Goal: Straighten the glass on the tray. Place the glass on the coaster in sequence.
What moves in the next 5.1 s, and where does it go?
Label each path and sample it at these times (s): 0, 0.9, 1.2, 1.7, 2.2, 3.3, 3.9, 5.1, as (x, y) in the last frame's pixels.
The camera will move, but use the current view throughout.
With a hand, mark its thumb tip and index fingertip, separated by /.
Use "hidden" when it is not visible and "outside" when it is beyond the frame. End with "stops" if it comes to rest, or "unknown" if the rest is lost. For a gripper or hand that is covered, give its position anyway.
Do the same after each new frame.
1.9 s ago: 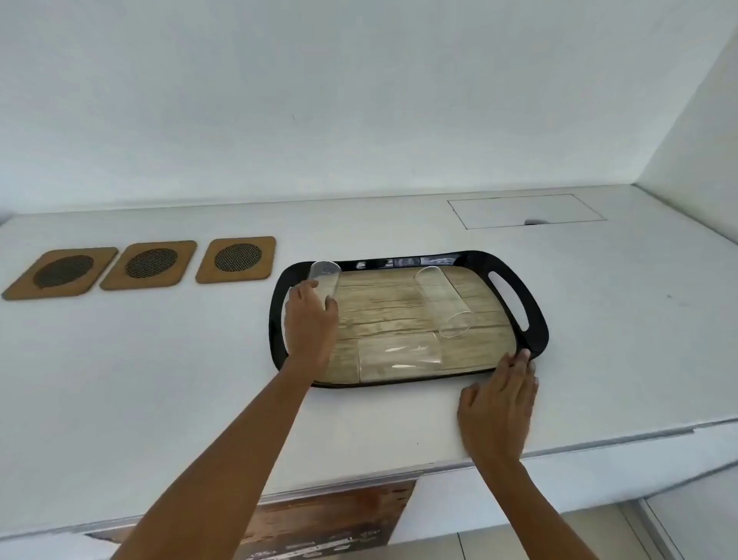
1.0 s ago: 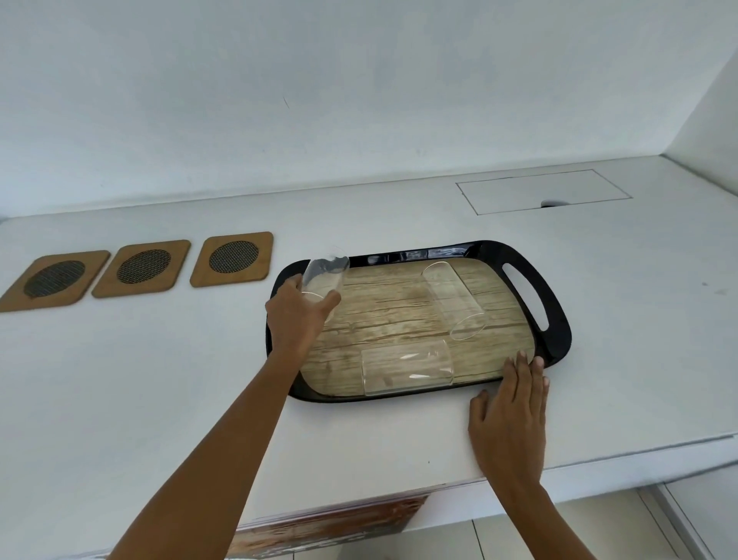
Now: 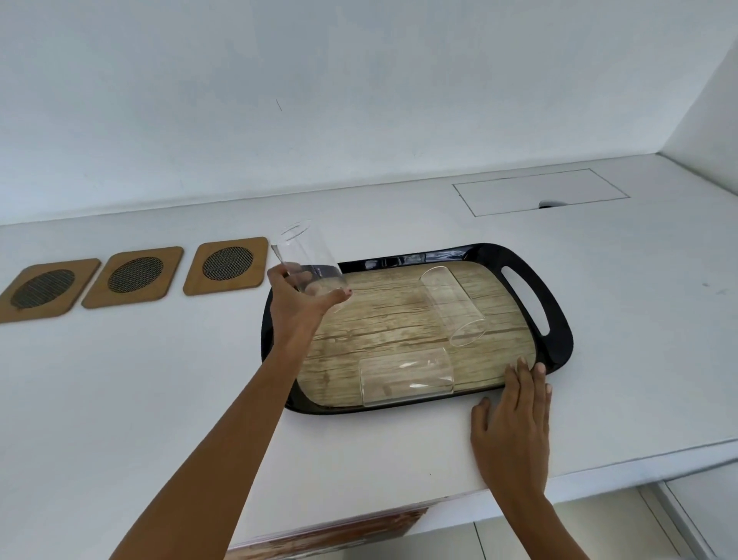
clear drinking glass: (309, 261) (325, 299) stops
clear drinking glass: (406, 375) (406, 375) (406, 375) (414, 370) (412, 336) (422, 321) (423, 278) (397, 291)
left hand: (351, 293)/(303, 267) (360, 330)/(317, 300) (350, 346)/(292, 309) (440, 398)/(418, 338) (433, 360)/(418, 296) (402, 287)/(434, 327) (274, 311)/(268, 292) (254, 372)/(221, 350)
right hand: (495, 403)/(518, 374) (489, 400)/(516, 368) (490, 399)/(515, 369) (490, 399)/(516, 372) (491, 400)/(515, 373) (401, 345)/(453, 299) (395, 288)/(437, 258) (440, 295)/(468, 267)

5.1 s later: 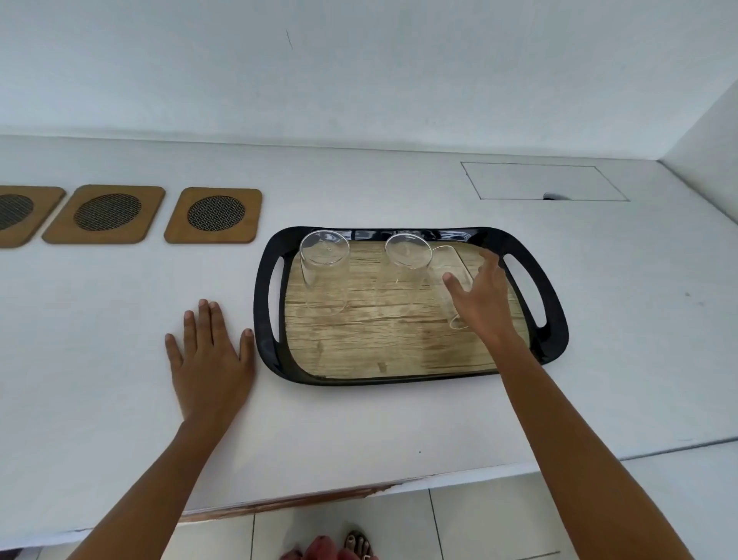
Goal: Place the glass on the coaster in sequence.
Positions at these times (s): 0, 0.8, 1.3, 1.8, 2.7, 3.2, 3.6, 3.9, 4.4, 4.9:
clear drinking glass: (326, 263) (326, 263) (326, 263) (326, 263) (326, 263) (320, 258) (272, 210) (229, 182) (194, 172) (202, 177)
clear drinking glass: (457, 286) (488, 266) (476, 262) stops
left hand: (244, 334)/(208, 307) (246, 333)/(209, 307) (246, 332)/(209, 305) (246, 332)/(209, 305) (242, 332)/(204, 304) (194, 325)/(166, 291) (177, 307)/(148, 270) (172, 304)/(144, 266) stops
right hand: (446, 275)/(477, 250) (494, 246)/(478, 256) (440, 271)/(493, 246) (438, 275)/(493, 249) (315, 296)/(354, 257) (293, 270)/(342, 235) (243, 219)/(298, 185) (196, 189)/(247, 154) (170, 182)/(210, 147) (179, 189)/(219, 152)

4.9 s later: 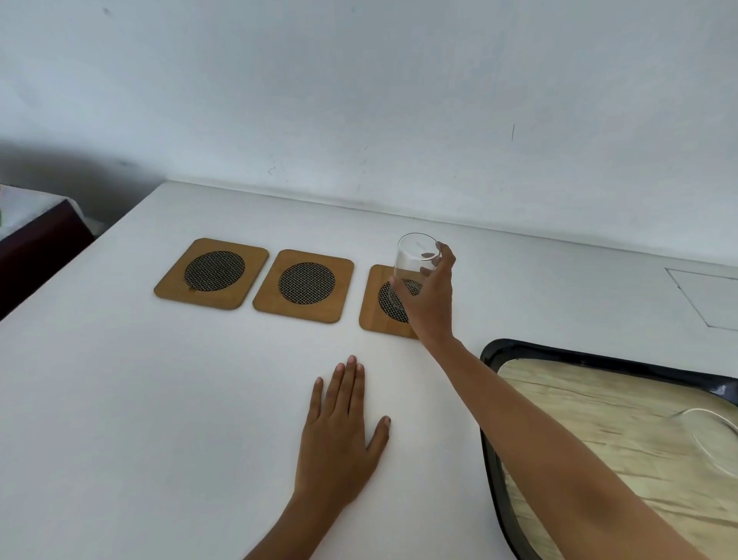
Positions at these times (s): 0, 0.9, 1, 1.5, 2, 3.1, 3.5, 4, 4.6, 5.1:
clear drinking glass: (700, 447) (700, 447) (700, 447) (700, 447) (689, 457) (324, 268) (303, 252) stops
left hand: (383, 416)/(357, 364) (382, 420)/(357, 365) (382, 421)/(357, 368) (377, 423)/(358, 374) (358, 426)/(349, 386) (283, 384)/(271, 342) stops
right hand: (390, 279)/(435, 246) (583, 395)/(631, 372) (635, 438)/(699, 421) (629, 456)/outside (623, 457)/outside (294, 289)/(349, 244) (281, 273)/(324, 230) (281, 273)/(324, 230) (280, 272)/(327, 224) (364, 297)/(397, 258)

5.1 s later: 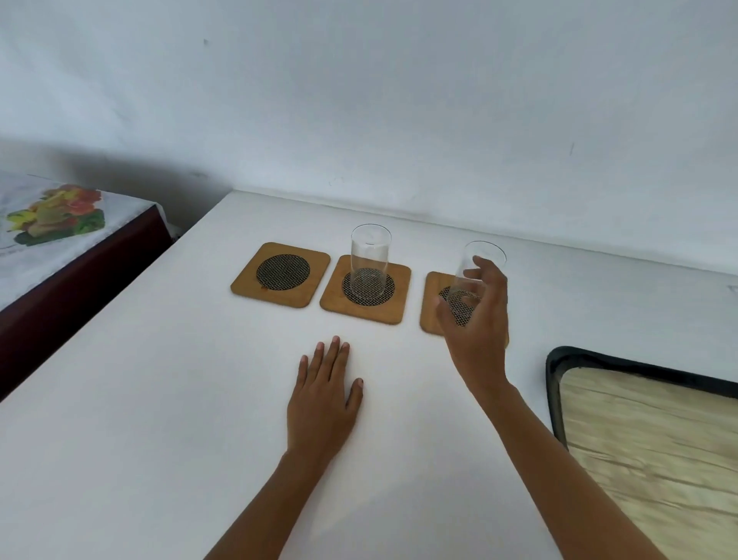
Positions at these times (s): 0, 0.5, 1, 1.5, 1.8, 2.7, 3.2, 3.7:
clear drinking glass: outside outside outside outside outside (330, 279) (283, 244) (280, 242)
left hand: (356, 378)/(342, 338) (481, 439)/(459, 387) (500, 456)/(463, 394) (503, 458)/(465, 395) (487, 473)/(454, 405) (236, 347)/(213, 318) (229, 346)/(210, 315) (230, 347)/(212, 316)
right hand: (439, 298)/(474, 261) outside outside outside (706, 430)/outside (299, 297)/(346, 244) (257, 260)/(293, 216) (255, 258)/(291, 217)

